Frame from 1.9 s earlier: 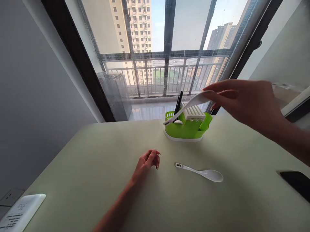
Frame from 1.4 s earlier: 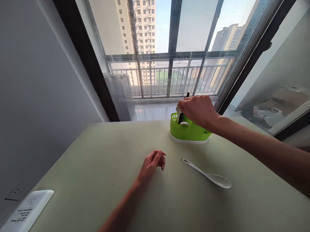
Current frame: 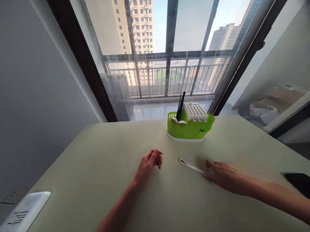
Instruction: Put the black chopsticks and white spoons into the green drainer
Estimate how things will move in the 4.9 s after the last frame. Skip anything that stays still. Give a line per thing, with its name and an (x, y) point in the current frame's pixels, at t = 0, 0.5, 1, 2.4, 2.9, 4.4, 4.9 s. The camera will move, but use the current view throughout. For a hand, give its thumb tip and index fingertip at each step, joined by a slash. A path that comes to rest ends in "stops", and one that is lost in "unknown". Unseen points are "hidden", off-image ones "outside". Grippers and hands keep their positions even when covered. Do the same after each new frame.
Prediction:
green utensil drainer: (189, 127) (189, 127) (189, 127) (189, 127) (189, 127) (224, 123) (227, 123)
white spoon with printed handle: (198, 169) (186, 167) (179, 169) hidden hidden (209, 112) (209, 112)
right hand: (209, 175)/(210, 175) (204, 160)/(201, 159) (188, 173)/(187, 177) (174, 114)/(173, 116) (160, 120)/(171, 119) (227, 108)/(233, 106) (213, 155)/(215, 157)

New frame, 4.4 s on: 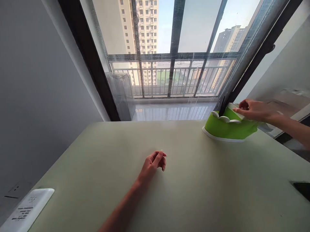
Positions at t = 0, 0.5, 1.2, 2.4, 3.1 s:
left hand: (163, 151)/(166, 158) (164, 152)/(167, 158) (168, 154)/(169, 159) (135, 204)/(135, 209) (131, 207)/(135, 212)
right hand: (234, 111)/(241, 109) (220, 159)/(222, 161) (221, 171)/(220, 180) (230, 187)/(227, 190) (230, 189)/(227, 192)

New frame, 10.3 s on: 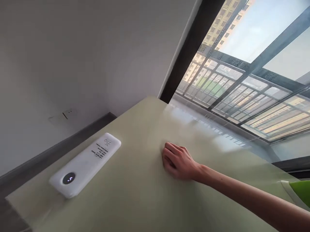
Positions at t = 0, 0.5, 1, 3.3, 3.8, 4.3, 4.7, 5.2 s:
green utensil drainer: (299, 195) (299, 195) (299, 195) hidden outside stops
right hand: (167, 159)/(168, 163) (164, 159)/(163, 163) outside outside outside outside outside unknown

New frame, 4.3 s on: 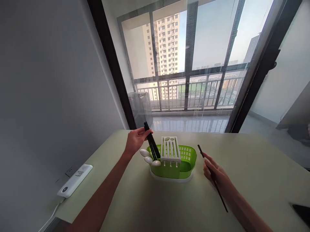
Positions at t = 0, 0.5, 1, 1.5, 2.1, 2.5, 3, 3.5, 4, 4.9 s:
bunch of black chopsticks: (152, 141) (136, 127) (151, 148) (160, 168) (213, 204) (227, 203) (216, 189) (204, 184) (203, 178) (201, 178)
single black chopstick: (213, 178) (242, 158) (218, 178) (235, 183) (202, 172) hidden hidden hidden hidden hidden
left hand: (153, 130)/(152, 130) (137, 115)/(138, 115) (154, 134)/(155, 134) (160, 148)/(163, 154) (210, 179)/(211, 190) (203, 189)/(199, 172) (182, 170)/(184, 160) (168, 182)/(174, 178) (150, 176)/(152, 175) (150, 169)/(150, 169)
right hand: (206, 161)/(201, 154) (234, 169)/(225, 166) (219, 185)/(220, 206) (230, 190)/(215, 192) (215, 194)/(202, 209) (214, 194)/(225, 214) (206, 169)/(212, 180) (197, 165)/(201, 177) (198, 162)/(201, 173) (196, 163)/(199, 173)

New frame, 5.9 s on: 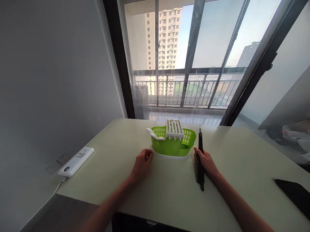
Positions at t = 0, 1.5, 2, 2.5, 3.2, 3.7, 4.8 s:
green utensil drainer: (173, 141) (169, 149) (170, 141) stops
white spoon: (154, 135) (154, 135) (154, 135) (153, 134) (150, 132) (130, 121) (111, 168)
white spoon with printed handle: (150, 131) (150, 131) (150, 131) hidden hidden (133, 111) (121, 163)
white spoon: (161, 139) (161, 139) (161, 139) (161, 139) (154, 132) (133, 124) (99, 171)
bunch of black chopsticks: (201, 160) (201, 147) (200, 151) (199, 153) (199, 154) (201, 155) (137, 171)
left hand: (153, 154)/(153, 155) (140, 138)/(147, 140) (139, 136)/(139, 128) (161, 140)/(160, 136) (156, 126)/(150, 130) (125, 99)/(127, 111) (126, 147)/(116, 154)
right hand: (194, 148)/(196, 156) (196, 146)/(195, 152) (196, 140)/(196, 150) (196, 141)/(196, 150) (195, 142)/(195, 150) (198, 143)/(198, 152) (134, 161)/(135, 157)

